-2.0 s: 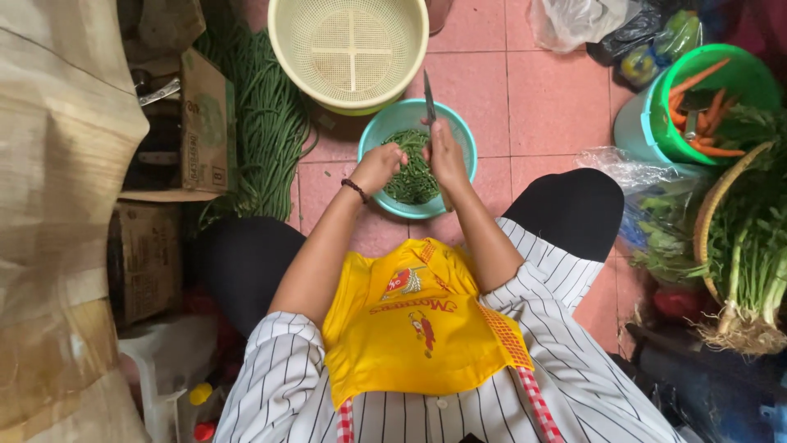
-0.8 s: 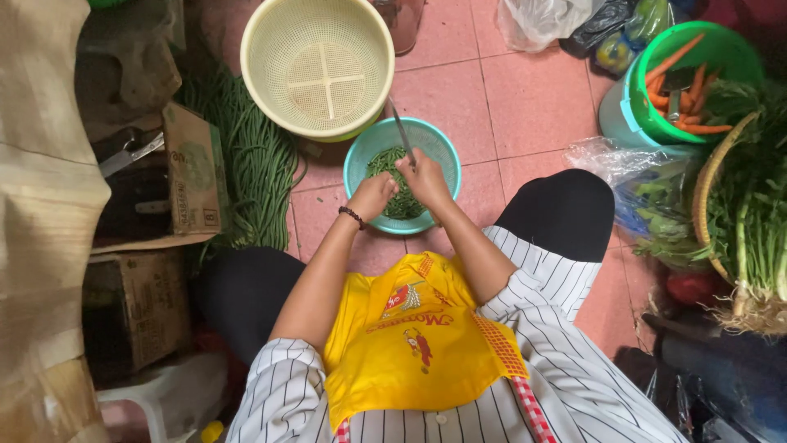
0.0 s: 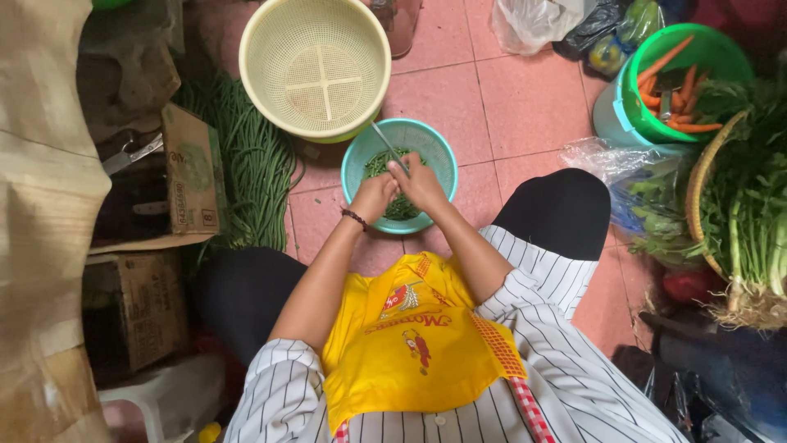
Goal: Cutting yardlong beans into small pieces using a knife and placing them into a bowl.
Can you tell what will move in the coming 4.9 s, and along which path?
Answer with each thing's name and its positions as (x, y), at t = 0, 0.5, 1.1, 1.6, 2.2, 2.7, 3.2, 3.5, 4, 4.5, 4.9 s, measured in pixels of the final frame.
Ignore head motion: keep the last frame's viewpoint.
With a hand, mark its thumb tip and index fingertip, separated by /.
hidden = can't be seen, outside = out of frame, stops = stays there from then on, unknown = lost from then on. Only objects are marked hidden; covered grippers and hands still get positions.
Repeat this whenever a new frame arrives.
kitchen knife with white handle: (403, 166) (410, 159) (390, 159) (395, 159) (415, 151) (408, 146) (382, 167) (393, 159) (372, 164) (394, 154) (390, 156)
left hand: (396, 183)/(397, 186) (390, 184)/(391, 193) (390, 177)/(390, 184) (391, 176)/(391, 179) (379, 161)/(394, 175) (386, 179)/(391, 186) (385, 175)/(385, 188) (382, 183)/(381, 190) (349, 176)/(341, 164) (388, 181)/(390, 186) (384, 177)/(386, 182)
right hand: (392, 162)/(404, 168) (398, 165)/(407, 169) (392, 166)/(396, 171) (399, 158)/(398, 172) (397, 162)/(401, 160) (399, 157)/(399, 155) (388, 169)/(388, 171) (395, 160)/(400, 172) (382, 169)/(378, 161) (395, 159)/(402, 163) (390, 162)/(394, 164)

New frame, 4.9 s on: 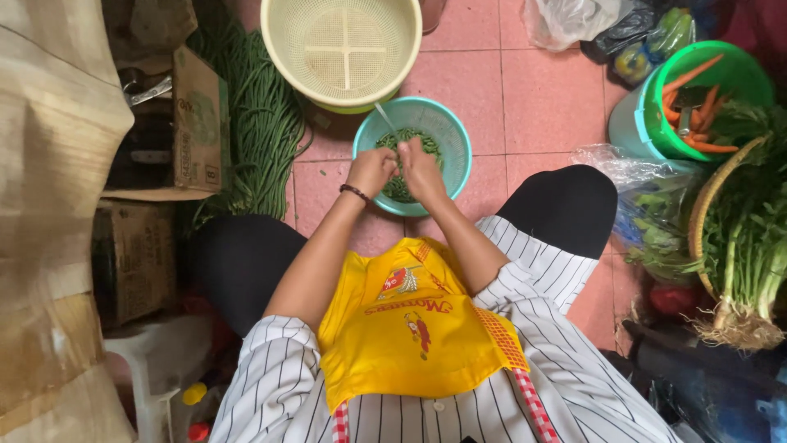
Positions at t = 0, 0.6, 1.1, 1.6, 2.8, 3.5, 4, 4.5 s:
kitchen knife with white handle: (400, 139) (400, 137) (387, 142) (411, 141) (420, 162) (406, 123) (395, 128) (349, 157)
small bunch of yardlong beans: hidden hidden hidden hidden (285, 178) (284, 124) (340, 160) (335, 153)
left hand: (391, 160)/(393, 165) (395, 159)/(396, 166) (385, 153)/(390, 157) (398, 165)/(395, 168) (299, 185)/(301, 190) (212, 128)/(232, 144) (288, 150)/(297, 167) (318, 117)/(344, 113)
right hand: (400, 145)/(403, 148) (400, 143)/(408, 150) (395, 146)/(394, 143) (411, 143)/(417, 153) (407, 164)/(418, 153) (392, 131)/(402, 114) (381, 118)/(363, 120) (335, 175)/(335, 187)

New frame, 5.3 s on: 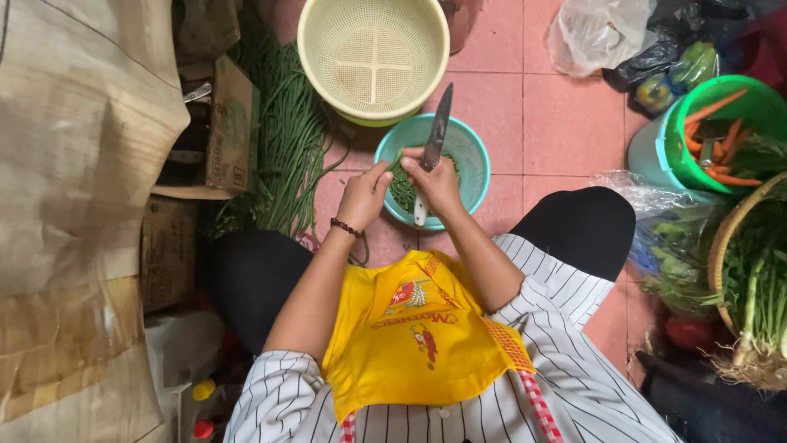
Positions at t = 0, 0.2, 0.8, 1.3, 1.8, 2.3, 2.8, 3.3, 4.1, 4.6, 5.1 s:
kitchen knife with white handle: (432, 156) (432, 154) (425, 159) (385, 168) (345, 171) (342, 157) (447, 151) (428, 162) (446, 158) (443, 148) (419, 157)
small bunch of yardlong beans: (381, 175) (385, 174) (388, 177) (368, 178) (340, 177) (327, 172) (387, 232) (398, 238) (403, 231) (389, 233) (391, 237)
left hand: (388, 175)/(388, 162) (390, 178)/(394, 164) (390, 180)/(386, 176) (374, 179)/(371, 173) (349, 182)/(346, 170) (333, 172)/(319, 165) (412, 170)/(411, 169) (422, 170)/(426, 168) (423, 173)/(415, 148) (416, 162)/(416, 167) (419, 170)/(417, 175)
right hand: (404, 161)/(403, 156) (407, 161)/(406, 162) (397, 171)/(400, 169) (391, 168)/(375, 162) (350, 171)/(346, 170) (328, 163)/(333, 154) (455, 143)/(433, 147) (434, 162)/(426, 159) (431, 162)/(436, 163) (448, 145)/(439, 140) (425, 159)/(427, 158)

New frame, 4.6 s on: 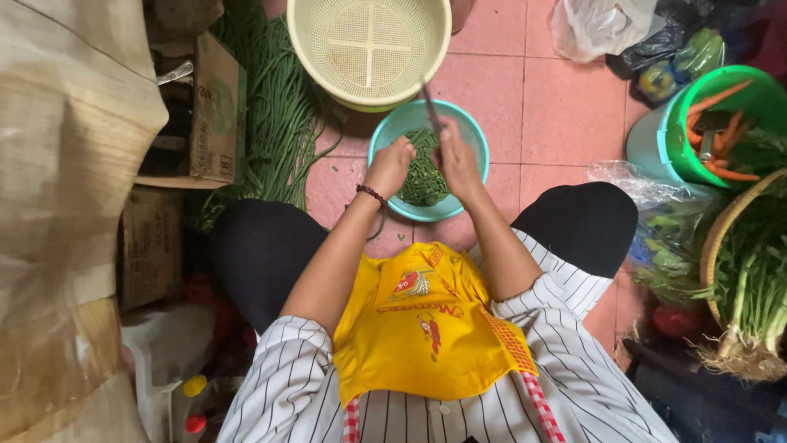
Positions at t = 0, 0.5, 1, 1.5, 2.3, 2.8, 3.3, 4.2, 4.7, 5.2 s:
kitchen knife with white handle: (438, 132) (413, 140) (433, 144) (432, 132) (441, 134) (419, 141) (422, 142) (416, 137) (442, 137) (419, 140)
small bunch of yardlong beans: (381, 219) (383, 223) (391, 214) (385, 220) (380, 216) (378, 217) (384, 220) (378, 216) (413, 160) (377, 217)
left hand: (410, 145)/(410, 150) (413, 153)/(410, 158) (407, 137)/(412, 137) (414, 150)/(407, 147) (419, 159)/(414, 158) (412, 148)/(416, 146) (424, 167)/(422, 166) (413, 150)/(412, 154) (422, 159)/(413, 147) (409, 146)/(411, 155)
right hand: (443, 129)/(434, 123) (419, 143)/(421, 141) (420, 145)/(421, 150) (444, 131)/(429, 124) (422, 139)/(427, 143) (424, 138)/(415, 133) (429, 136)/(431, 144) (419, 139)/(419, 135) (423, 143)/(425, 146) (423, 139)/(416, 132)

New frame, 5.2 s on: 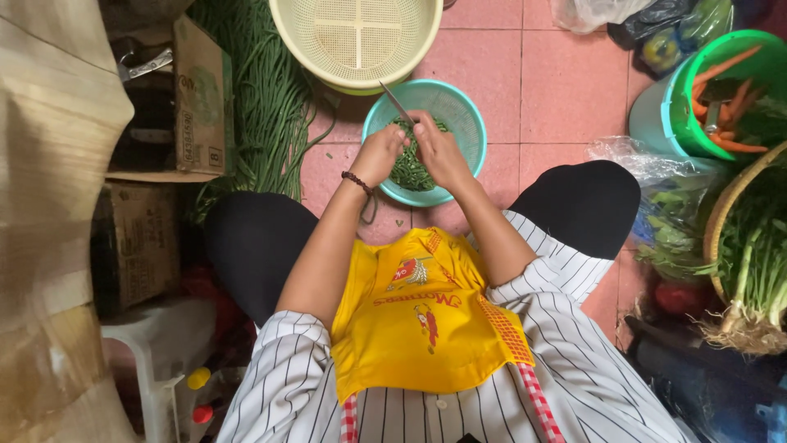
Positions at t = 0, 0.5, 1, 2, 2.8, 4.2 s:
kitchen knife with white handle: (412, 124) (434, 120) (418, 116) (431, 123) (409, 119) (436, 119)
small bunch of yardlong beans: (373, 207) (408, 134) (379, 196) (386, 187) (379, 198) (378, 199)
left hand: (402, 131)/(404, 140) (415, 139)/(411, 131) (403, 125)/(403, 140) (411, 135)/(409, 133) (413, 141)/(413, 151) (416, 147)/(411, 155)
right hand: (416, 123)/(408, 117) (420, 121)/(422, 121) (426, 114)/(412, 105) (419, 119)/(423, 131) (417, 118)/(417, 124) (417, 123)/(424, 126)

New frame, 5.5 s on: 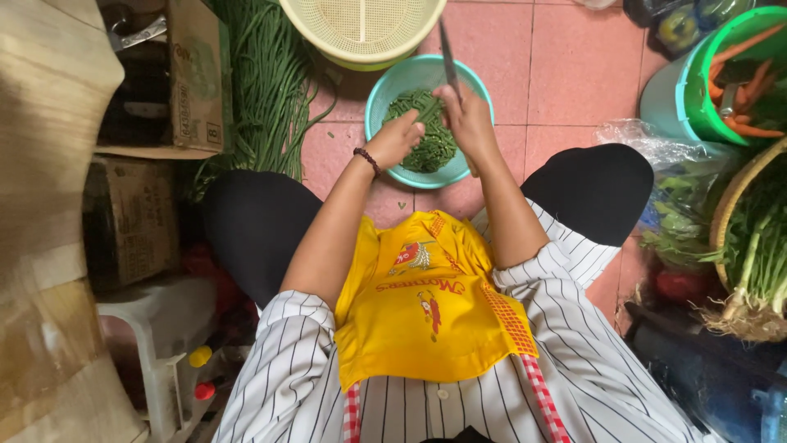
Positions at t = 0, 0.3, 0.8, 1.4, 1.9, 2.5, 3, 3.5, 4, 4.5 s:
kitchen knife with white handle: (455, 92) (418, 105) (439, 107) (423, 106) (428, 109) (430, 94) (417, 111) (420, 108) (456, 97) (420, 102)
small bunch of yardlong beans: (416, 118) (371, 181) (373, 183) (388, 188) (392, 183) (385, 181) (384, 185) (387, 182) (390, 178) (389, 187)
left hand: (422, 128)/(417, 132) (411, 120)/(412, 126) (419, 129)/(411, 124) (409, 118)/(411, 123) (426, 135)/(427, 134) (408, 118)/(411, 121) (413, 123)/(411, 120) (425, 138)/(422, 126) (415, 122)/(416, 137) (413, 116)/(414, 126)
right hand: (443, 91)/(440, 96) (426, 102)/(417, 94) (423, 105)/(428, 107) (432, 102)/(421, 89) (434, 97)/(433, 112) (436, 96)/(426, 80) (422, 110)/(425, 110) (426, 104)/(434, 117) (442, 95)/(439, 100) (425, 103)/(423, 102)

